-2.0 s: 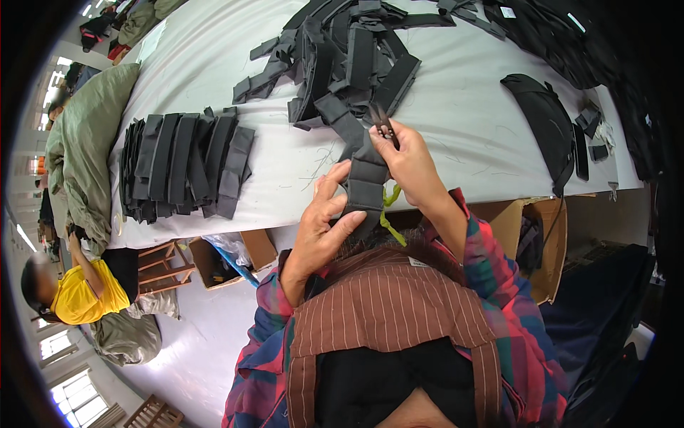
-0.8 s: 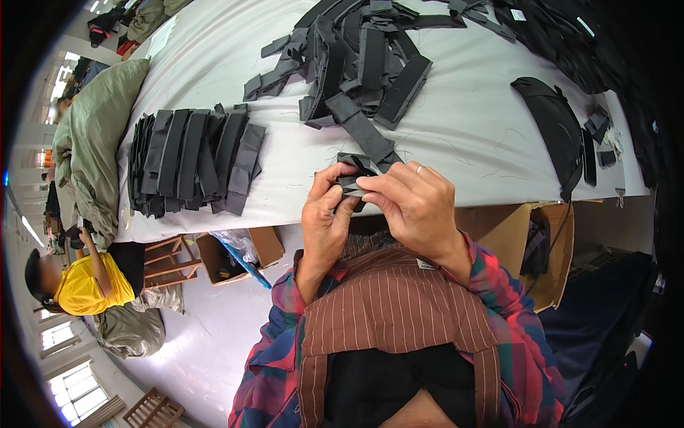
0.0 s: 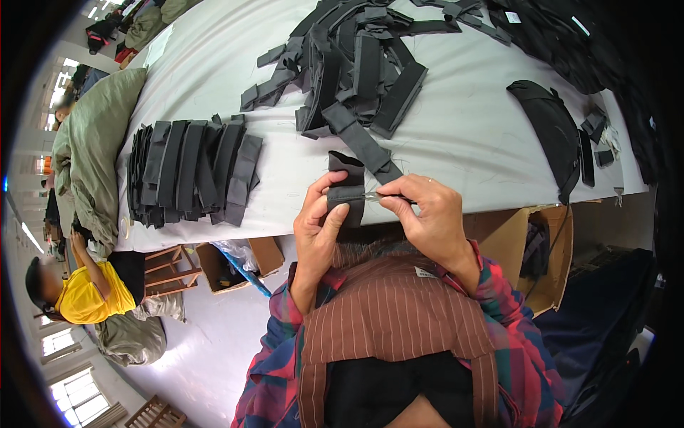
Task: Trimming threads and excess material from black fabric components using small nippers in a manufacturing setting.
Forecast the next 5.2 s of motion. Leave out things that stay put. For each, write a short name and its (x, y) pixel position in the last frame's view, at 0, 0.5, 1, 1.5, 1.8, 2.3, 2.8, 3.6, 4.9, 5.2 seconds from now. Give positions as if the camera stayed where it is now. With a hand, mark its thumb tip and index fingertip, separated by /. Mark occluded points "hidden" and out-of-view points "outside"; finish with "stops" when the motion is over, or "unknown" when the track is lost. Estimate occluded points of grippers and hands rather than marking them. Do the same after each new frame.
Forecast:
thread nippers with neon green cord: (383, 197) (383, 193) (380, 197) (399, 188) (422, 178) (411, 165) (396, 218) (396, 192) (396, 210) (379, 219)
black fabric strap piece: (345, 192) (347, 190) (345, 193) (357, 200) (365, 197) (377, 202) (372, 209) (356, 213) (339, 192) (339, 189)
left hand: (347, 207)/(354, 197) (347, 206)/(354, 196) (345, 207)/(354, 198) (360, 223)/(361, 210) (364, 226)/(361, 219) (371, 218)/(367, 194) (359, 202)/(361, 188) (350, 196)/(355, 190) (347, 222)/(328, 224) (350, 220)/(334, 222)
right hand: (388, 200)/(388, 191) (383, 197)/(387, 191) (385, 199)/(386, 190) (379, 197)/(382, 184) (399, 172)/(404, 174) (390, 163)/(395, 164) (396, 212)/(383, 203) (398, 196)/(395, 181) (389, 214)/(387, 205) (377, 224)/(375, 211)

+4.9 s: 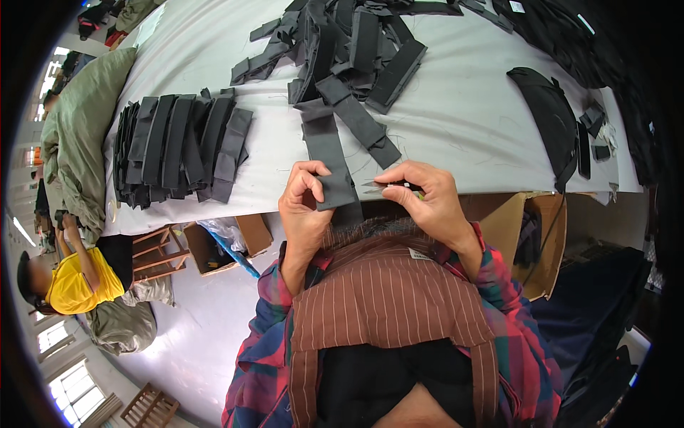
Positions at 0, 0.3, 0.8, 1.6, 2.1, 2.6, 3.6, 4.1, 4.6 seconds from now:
thread nippers with neon green cord: (391, 186) (374, 195) (360, 198) (371, 209) (378, 203) (380, 178) (369, 176) stops
black fabric strap piece: (331, 166) (331, 163) (334, 163) (344, 163) (349, 169) (344, 161) (360, 160) stops
left hand: (340, 198)/(320, 199) (343, 196)/(326, 197) (347, 197)/(326, 197) (341, 186)/(336, 176) (329, 180)/(330, 176) (330, 178)/(326, 170) (347, 187)/(342, 177) stops
right hand: (385, 190)/(383, 180) (371, 201)/(369, 187) (359, 205)/(372, 196) (373, 202)/(357, 194) (372, 203)/(362, 189) (378, 180)/(383, 175) (363, 178)/(369, 172) stops

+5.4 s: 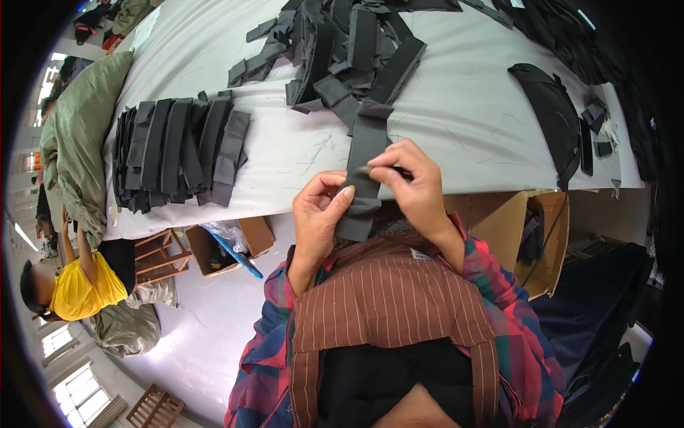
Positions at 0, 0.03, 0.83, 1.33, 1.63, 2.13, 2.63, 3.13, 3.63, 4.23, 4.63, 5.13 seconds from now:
thread nippers with neon green cord: (382, 168) (395, 163) (397, 171) (379, 156) (376, 147) (387, 167) (390, 172) (396, 175) (372, 197) (415, 179) (382, 182) (378, 181)
black fabric strap piece: (363, 166) (363, 165) (354, 181) (360, 188) (350, 198) (347, 203) (347, 204) (345, 206) (351, 211) (351, 207) (346, 210) (352, 210)
left hand: (350, 190)/(347, 181) (351, 189)/(347, 181) (366, 179)/(346, 143) (366, 181)/(350, 157) (349, 164)/(337, 160) (341, 165)/(332, 171) (339, 167)/(332, 174) (339, 169)/(331, 177) (346, 171)/(334, 180) (348, 172)/(337, 181) (339, 174)/(330, 180) (345, 172)/(337, 168)
right hand: (372, 171)/(377, 164) (374, 167)/(380, 162) (367, 187)/(364, 158) (371, 149)/(359, 136) (352, 157)/(352, 164) (362, 171)/(366, 170) (394, 168)/(372, 153) (390, 170)/(385, 166) (371, 191)/(360, 187) (383, 179)/(390, 177) (378, 189)/(377, 176) (364, 186)/(368, 165)

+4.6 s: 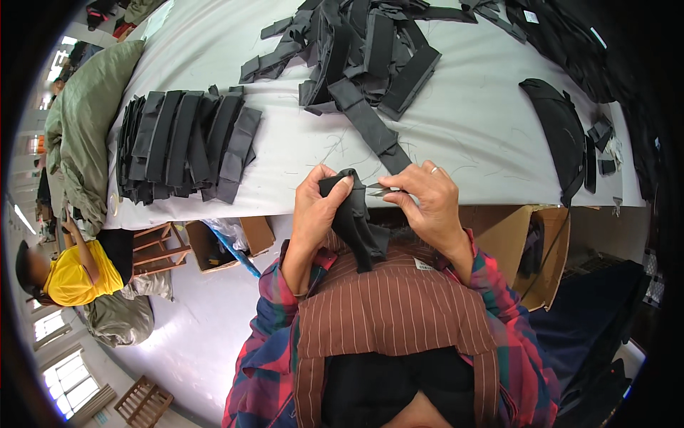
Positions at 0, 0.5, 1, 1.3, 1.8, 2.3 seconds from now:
thread nippers with neon green cord: (391, 189) (387, 187) (401, 159) (387, 146) (413, 168) (404, 174)
black fabric strap piece: (353, 215) (359, 215) (362, 190) (365, 164) (370, 175) (371, 173)
left hand: (348, 178)/(338, 183) (355, 177)/(346, 172) (372, 194)/(351, 163) (371, 169)/(360, 146) (371, 162)/(366, 140) (372, 163)/(368, 142)
right hand: (387, 196)/(386, 183) (373, 192)/(379, 172) (382, 157)/(378, 141) (377, 145)/(368, 123) (409, 174)/(412, 163) (404, 179)/(405, 171)

